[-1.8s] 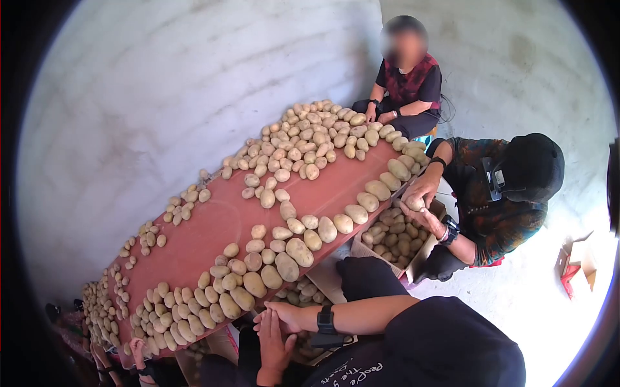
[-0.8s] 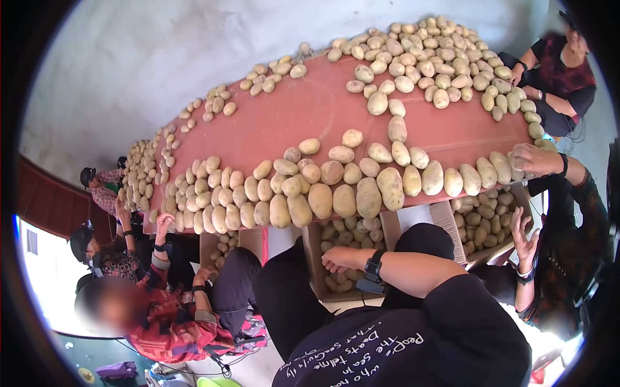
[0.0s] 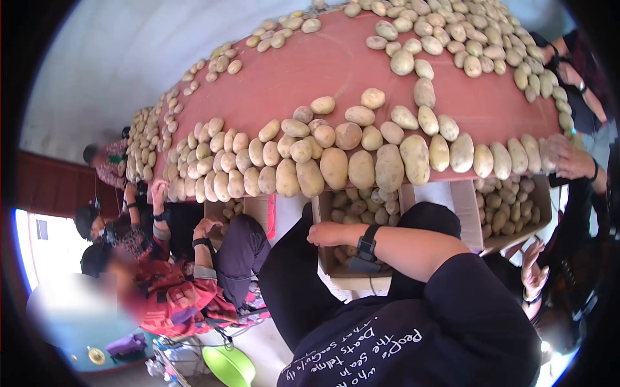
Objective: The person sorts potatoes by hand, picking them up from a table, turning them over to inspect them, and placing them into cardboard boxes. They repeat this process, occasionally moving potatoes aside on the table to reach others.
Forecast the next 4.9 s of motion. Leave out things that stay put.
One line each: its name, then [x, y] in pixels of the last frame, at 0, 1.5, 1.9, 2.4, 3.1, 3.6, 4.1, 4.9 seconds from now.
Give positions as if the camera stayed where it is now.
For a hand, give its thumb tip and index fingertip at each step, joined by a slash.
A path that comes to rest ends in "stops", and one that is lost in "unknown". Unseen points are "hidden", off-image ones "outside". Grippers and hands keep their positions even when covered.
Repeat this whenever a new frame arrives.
oblong golden potato: hidden hidden hidden hidden hidden hidden [270, 175] [277, 154]
left hand: [219, 246]/[218, 243] [224, 311]/[231, 315] [220, 236]/[236, 233] [244, 188]/[257, 179] [228, 192]/[235, 178] [223, 191]/[228, 179] [226, 189]/[232, 179] [228, 187]/[236, 176]
right hand: [309, 240]/[314, 242] [371, 232]/[376, 228] [395, 221]/[397, 217] [384, 206]/[381, 200] [383, 210]/[385, 204] [377, 225]/[377, 213] [262, 195]/[259, 172] [262, 141]/[264, 139]

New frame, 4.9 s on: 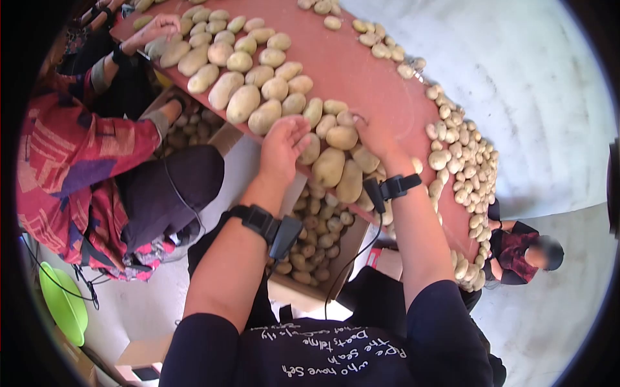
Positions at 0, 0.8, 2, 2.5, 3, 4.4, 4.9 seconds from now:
round pale potato: hidden hidden [351, 227] [379, 182] [396, 151] stops
left hand: [288, 121]/[300, 118] [286, 118]/[299, 115] [284, 120]/[296, 117] [284, 122]/[296, 119] [277, 120]/[287, 116] [291, 122]/[305, 120] [296, 123]/[309, 121]
right hand: [356, 120]/[350, 117] [305, 236]/[309, 226] [349, 242]/[351, 210] [394, 148]/[397, 143] [365, 203]/[362, 195] [297, 254]/[299, 251] [296, 271]/[302, 264]

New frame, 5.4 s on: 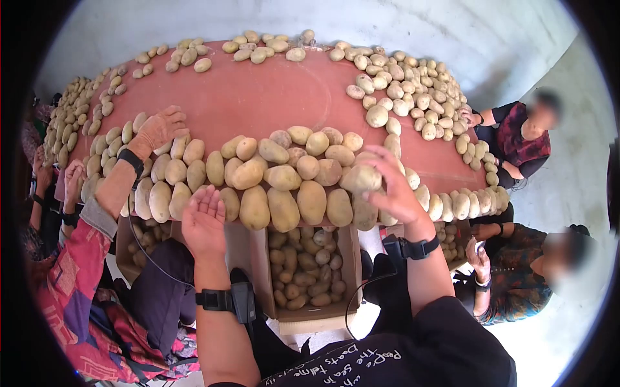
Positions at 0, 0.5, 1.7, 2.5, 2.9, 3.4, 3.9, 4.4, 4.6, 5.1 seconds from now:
oval speckled potato: [360, 179] [365, 167] [364, 179] stops
large long potato: hidden hidden hidden hidden hidden [295, 260] [336, 248] [331, 209] [335, 207] [419, 161]
left hand: [190, 201]/[201, 189] [197, 195]/[210, 181] [188, 200]/[201, 187] [192, 200]/[204, 187] [191, 201]/[203, 188] [185, 203]/[197, 190] [288, 216]/[305, 191] [332, 234]/[319, 195] [341, 234]/[324, 194] [412, 384]/[415, 361]
right hand: [364, 201]/[358, 169] [372, 178]/[365, 152] [294, 258]/[292, 256] [291, 262]/[284, 251] [288, 264]/[285, 252] [297, 270]/[293, 252] [348, 268]/[345, 228] [346, 237]/[339, 191] [349, 232]/[336, 198] [438, 168]/[415, 153]

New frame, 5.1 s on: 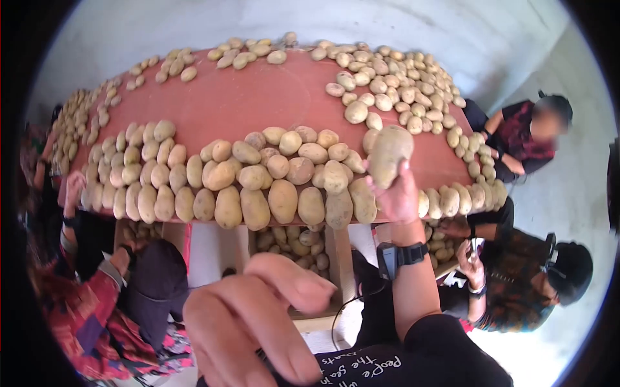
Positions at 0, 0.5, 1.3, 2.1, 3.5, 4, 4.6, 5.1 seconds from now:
large long potato: [389, 155] [376, 161] [365, 161] stops
tan potato: hidden hidden hidden hidden [269, 269] [454, 159] [384, 142] [338, 150]
left hand: outside/[254, 371] [124, 280]/[127, 262] [114, 267]/[104, 245] [116, 303]/[97, 274] [97, 268]/[88, 245] [222, 253]/[239, 234] [218, 223]/[237, 202] [194, 223]/[214, 199]
right hand: [407, 160]/[384, 146] [380, 165]/[385, 150] [371, 170]/[385, 154] [356, 184]/[355, 171] [267, 279]/[267, 269] [448, 164]/[422, 151] [377, 134]/[379, 123] [362, 131]/[353, 132]

